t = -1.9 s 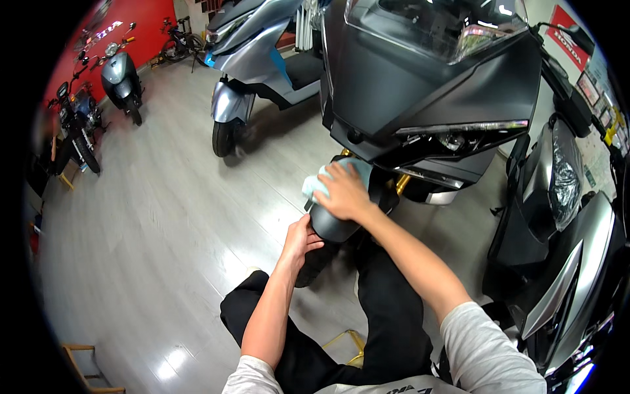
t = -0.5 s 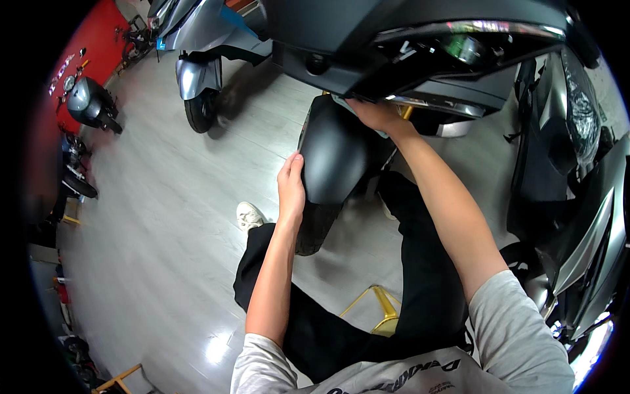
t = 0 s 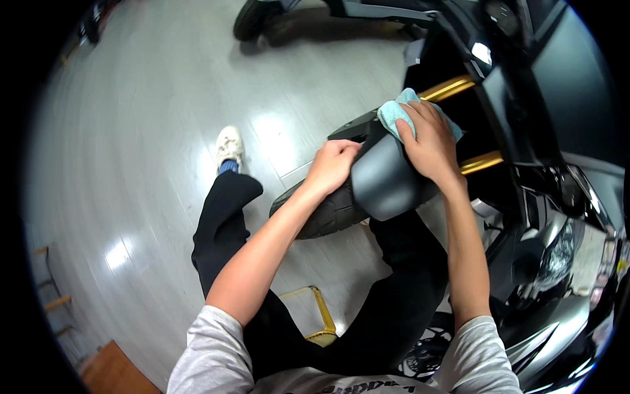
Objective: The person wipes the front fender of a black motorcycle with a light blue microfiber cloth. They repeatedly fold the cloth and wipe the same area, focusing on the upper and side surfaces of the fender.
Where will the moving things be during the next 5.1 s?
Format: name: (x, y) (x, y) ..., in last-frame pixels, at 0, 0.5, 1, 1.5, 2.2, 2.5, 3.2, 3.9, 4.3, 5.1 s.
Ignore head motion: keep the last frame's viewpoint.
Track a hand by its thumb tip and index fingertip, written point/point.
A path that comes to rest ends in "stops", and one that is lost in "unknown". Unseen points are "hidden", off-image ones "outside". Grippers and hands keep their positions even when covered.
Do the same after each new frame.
light blue microfiber cloth: (411, 116) (378, 110) (357, 131) (410, 117) (433, 126) (432, 140) (442, 173) (438, 175) (384, 187) (363, 190)
left hand: (354, 146)/(360, 147) (357, 153)/(354, 165) (359, 153)/(354, 171) (362, 143)/(364, 148) (367, 135)/(372, 152) (363, 138)/(365, 154) (349, 141)/(351, 158) (321, 167)/(319, 174) (271, 253)/(271, 230) (275, 378)/(245, 357)
right hand: (402, 121)/(407, 106) (365, 113)/(372, 111) (349, 135)/(346, 128) (405, 124)/(404, 110) (435, 109)/(432, 104) (433, 138)/(443, 122) (443, 178)/(455, 164) (437, 186)/(450, 172) (413, 189)/(403, 180) (382, 185)/(371, 178)

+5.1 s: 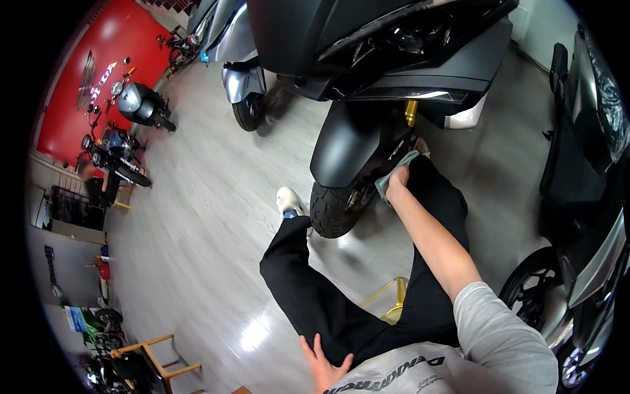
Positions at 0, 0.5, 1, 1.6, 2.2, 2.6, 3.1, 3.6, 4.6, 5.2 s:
light blue microfiber cloth: (394, 174) (361, 137) (342, 107) (346, 146) (339, 188) (354, 208) (342, 215) (362, 236) (364, 139) (364, 140)
left hand: (350, 355)/(317, 335) (346, 361)/(347, 344) (340, 357)/(338, 338) (350, 351)/(350, 332) (327, 318)/(328, 312) (378, 261)/(360, 229) (291, 198)/(287, 200) (287, 202)/(283, 197) (319, 142)/(312, 146) (315, 137)/(311, 146)
right hand: (403, 162)/(397, 162) (341, 158)/(345, 133) (350, 106)/(353, 94) (330, 190)/(326, 151) (367, 170)/(346, 170) (386, 193)/(352, 193) (389, 203)/(376, 200) (423, 207)/(421, 212) (395, 155)/(400, 154) (417, 134)/(417, 137)

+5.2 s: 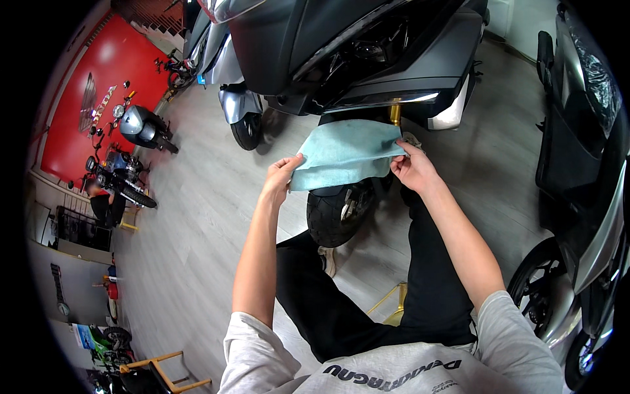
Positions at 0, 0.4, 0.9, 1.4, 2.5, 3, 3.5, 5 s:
light blue microfiber cloth: (348, 154) (343, 153) (351, 153) (348, 155) (334, 137) (346, 148) (350, 147) (329, 154)
left hand: (302, 155)/(299, 163) (289, 143)/(287, 151) (294, 166)/(293, 171) (301, 179)/(292, 169) (270, 148)/(272, 148) (297, 166)/(302, 168) (303, 165)/(305, 172) (272, 147)/(272, 146)
right hand: (398, 141)/(398, 145) (394, 145)/(393, 148) (403, 151)/(400, 150) (393, 162)/(396, 157) (385, 127)/(383, 126) (386, 149)/(383, 148) (391, 148)/(389, 145) (376, 153)/(371, 146)

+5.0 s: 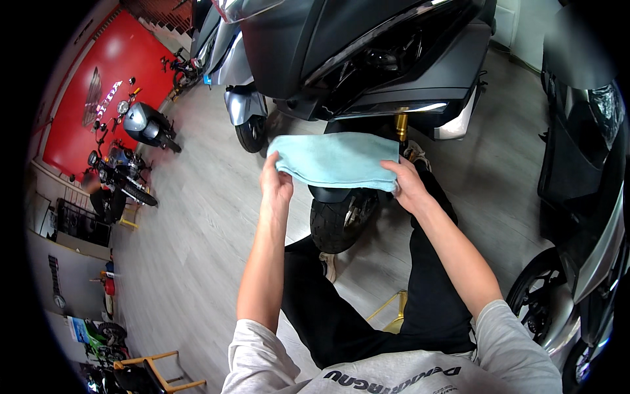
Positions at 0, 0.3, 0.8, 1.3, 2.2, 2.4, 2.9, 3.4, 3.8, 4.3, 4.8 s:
light blue microfiber cloth: (336, 160) (350, 162) (356, 167) (349, 158) (330, 132) (341, 138) (365, 119) (363, 118) (337, 164) (366, 134) (343, 145)
left hand: (279, 150)/(279, 150) (340, 160)/(333, 148) (371, 202)/(370, 182) (334, 179)/(323, 170) (313, 171)/(319, 170) (315, 170)/(321, 168) (320, 168)/(326, 165) (323, 172)/(326, 166) (313, 170)/(326, 166) stops
right hand: (383, 160)/(378, 153) (369, 172)/(365, 159) (385, 148)/(368, 155) (361, 138)/(367, 121) (324, 134)/(332, 127) (325, 161)/(322, 142) (356, 114)/(361, 105) (354, 117)/(363, 107) (321, 190)/(314, 164) (364, 134)/(360, 117) (327, 152)/(326, 135)

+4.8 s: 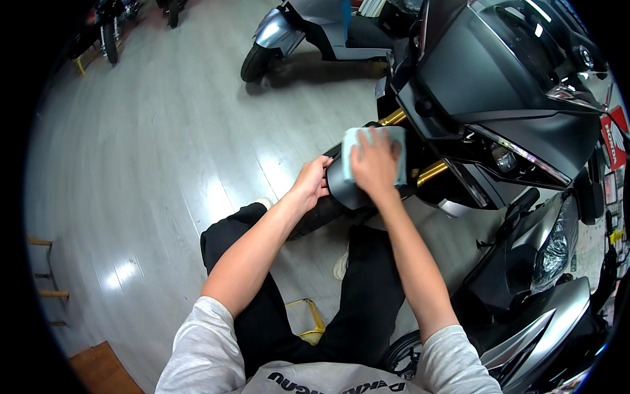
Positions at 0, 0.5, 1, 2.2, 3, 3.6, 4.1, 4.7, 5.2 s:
light blue microfiber cloth: (374, 155) (369, 182) (403, 168) (400, 190) (366, 214) (360, 227) (390, 164) (365, 132) (369, 141)
left hand: (327, 158)/(337, 162) (324, 156)/(337, 162) (332, 162)/(336, 169) (318, 158)/(323, 167) (324, 156)/(329, 166) (331, 158)/(337, 170) (332, 165)/(328, 154) (343, 168)/(336, 152) (338, 168)/(334, 156)
right hand: (357, 149)/(364, 133) (351, 193)/(364, 165) (403, 167)/(416, 157) (398, 194)/(410, 188) (372, 209)/(356, 205) (369, 227)/(366, 227) (388, 168)/(402, 154) (368, 130)/(379, 125) (363, 137)/(365, 129)

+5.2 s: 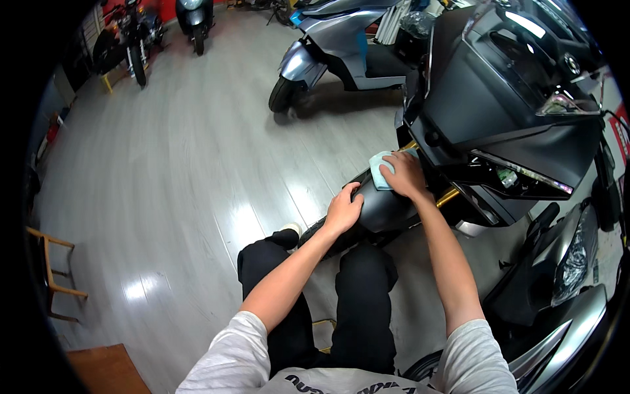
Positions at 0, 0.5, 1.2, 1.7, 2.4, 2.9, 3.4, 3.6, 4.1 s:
light blue microfiber cloth: (388, 167) (389, 159) (363, 183) (360, 173) (402, 197) (397, 172) hidden hidden hidden
left hand: (360, 194)/(356, 183) (378, 218)/(353, 185) (380, 228)/(357, 185) (380, 232)/(366, 184) (375, 232)/(360, 187) (339, 245)/(334, 201) (344, 244)/(336, 205) (355, 232)/(344, 204) (357, 211)/(349, 220)
right hand: (382, 164)/(384, 157) (372, 162)/(380, 156) (355, 184)/(361, 177) (362, 168)/(364, 164) (391, 203)/(404, 186) (403, 161)/(410, 153) (431, 162)/(437, 157) stops

